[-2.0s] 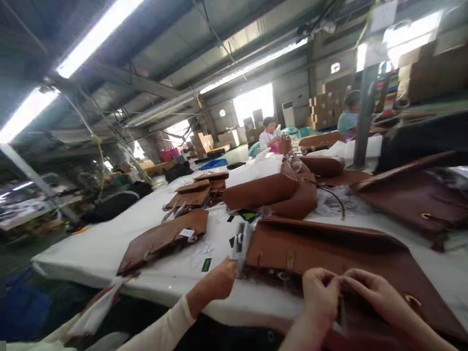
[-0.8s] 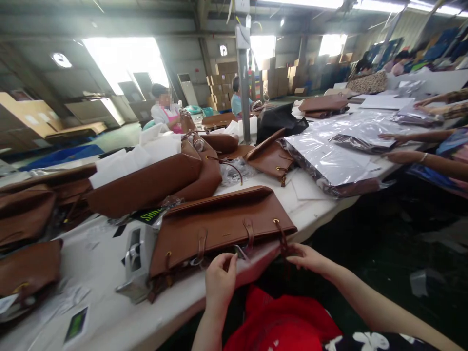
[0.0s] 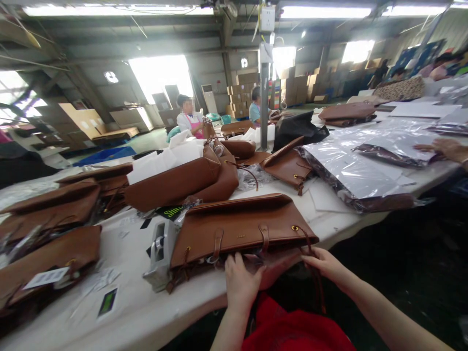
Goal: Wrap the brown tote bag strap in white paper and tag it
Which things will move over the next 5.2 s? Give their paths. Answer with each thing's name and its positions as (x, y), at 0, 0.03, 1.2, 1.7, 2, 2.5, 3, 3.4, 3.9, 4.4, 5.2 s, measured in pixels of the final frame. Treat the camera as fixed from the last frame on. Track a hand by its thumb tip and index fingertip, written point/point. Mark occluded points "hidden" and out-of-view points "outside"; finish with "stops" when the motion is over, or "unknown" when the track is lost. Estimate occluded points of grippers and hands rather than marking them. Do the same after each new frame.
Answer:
left hand: (257, 265)/(238, 253) (257, 264)/(241, 255) (295, 250)/(296, 258) (300, 265)/(296, 276) (288, 279)/(291, 292) (283, 290)/(288, 292) (286, 279)/(289, 296) (279, 297)/(279, 320) (266, 318)/(268, 345) (271, 316)/(275, 336) (268, 325)/outside
right hand: (299, 255)/(300, 257) (300, 256)/(300, 257) (300, 246)/(299, 252) (299, 261)/(280, 230) (294, 265)/(284, 230) (290, 263)/(277, 247) (288, 261)/(274, 239) (287, 261)/(275, 238) (285, 263)/(278, 241) (266, 300)/(268, 320) (294, 276)/(309, 301)

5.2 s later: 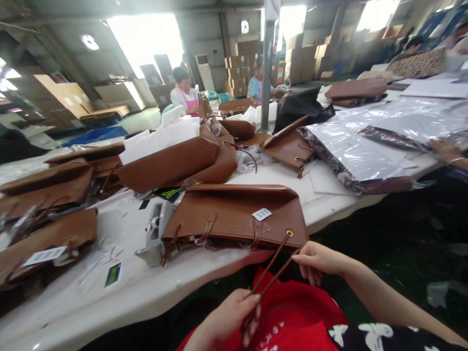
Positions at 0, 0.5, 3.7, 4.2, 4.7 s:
left hand: (263, 294)/(260, 318) (280, 296)/(277, 310) unknown
right hand: (289, 253)/(302, 274) (289, 235)/(285, 236) (327, 192)/(323, 186) (331, 193)/(327, 184) (332, 173)/(332, 178)

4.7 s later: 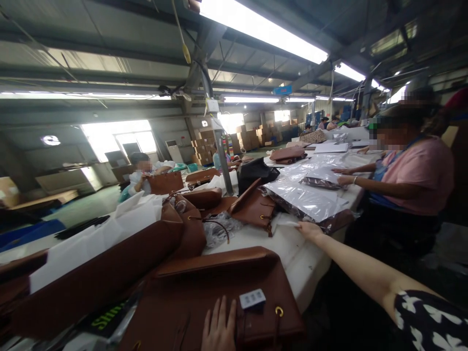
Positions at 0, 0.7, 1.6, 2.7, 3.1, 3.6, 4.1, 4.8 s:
brown leather tote bag with straps: (214, 305) (214, 305) (206, 292) (214, 302) (208, 305) stops
white wrapping paper sheet: (292, 232) (267, 305) outside outside outside outside outside outside
right hand: (297, 227)/(299, 231) (301, 320)/(280, 307) outside outside outside (326, 333)/(331, 344) (309, 307)/(286, 334) (294, 321)/(280, 335)

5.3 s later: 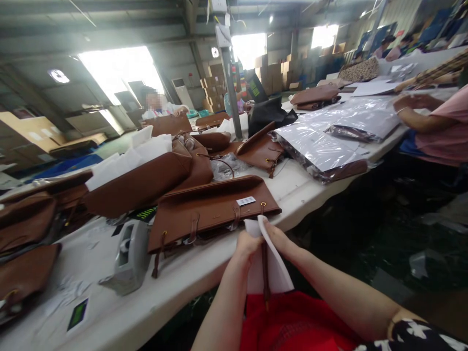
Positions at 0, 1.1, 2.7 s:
white wrapping paper sheet: (266, 258) (249, 246) (256, 246)
left hand: (266, 238)/(261, 233) (250, 231)/(248, 226) (250, 214)/(262, 223)
right hand: (263, 219)/(256, 232) (263, 233)/(249, 223) (256, 211)/(256, 216)

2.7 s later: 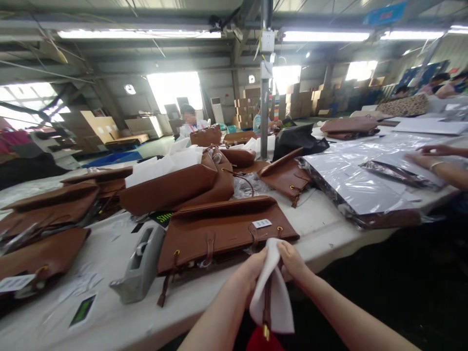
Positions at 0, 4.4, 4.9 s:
brown leather tote bag with straps: (223, 232) (214, 240) (214, 240)

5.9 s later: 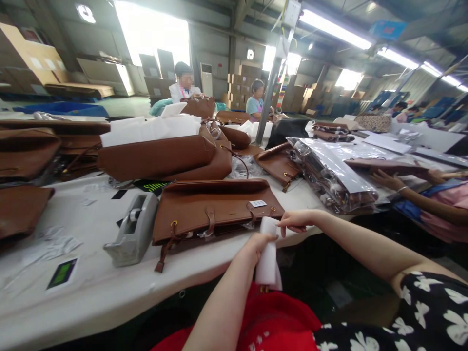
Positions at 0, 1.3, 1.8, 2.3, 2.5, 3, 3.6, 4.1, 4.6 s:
white wrapping paper sheet: (268, 253) (267, 254) (265, 253) (293, 266) (288, 261) (263, 262) (280, 266) (276, 268) (276, 273)
left hand: (278, 236)/(275, 237) (277, 236)/(274, 239) (274, 235)/(272, 238) (297, 228)/(310, 240) (294, 231)/(305, 238) (274, 231)/(285, 242) (284, 252)/(272, 229) (281, 252)/(263, 226) (281, 254)/(268, 241)
right hand: (275, 226)/(283, 238) (285, 226)/(288, 235) (292, 234)/(293, 236) (242, 246)/(244, 249) (234, 239)/(233, 245) (284, 244)/(281, 252) (290, 231)/(284, 226) (288, 249)/(278, 240) (285, 251)/(275, 245)

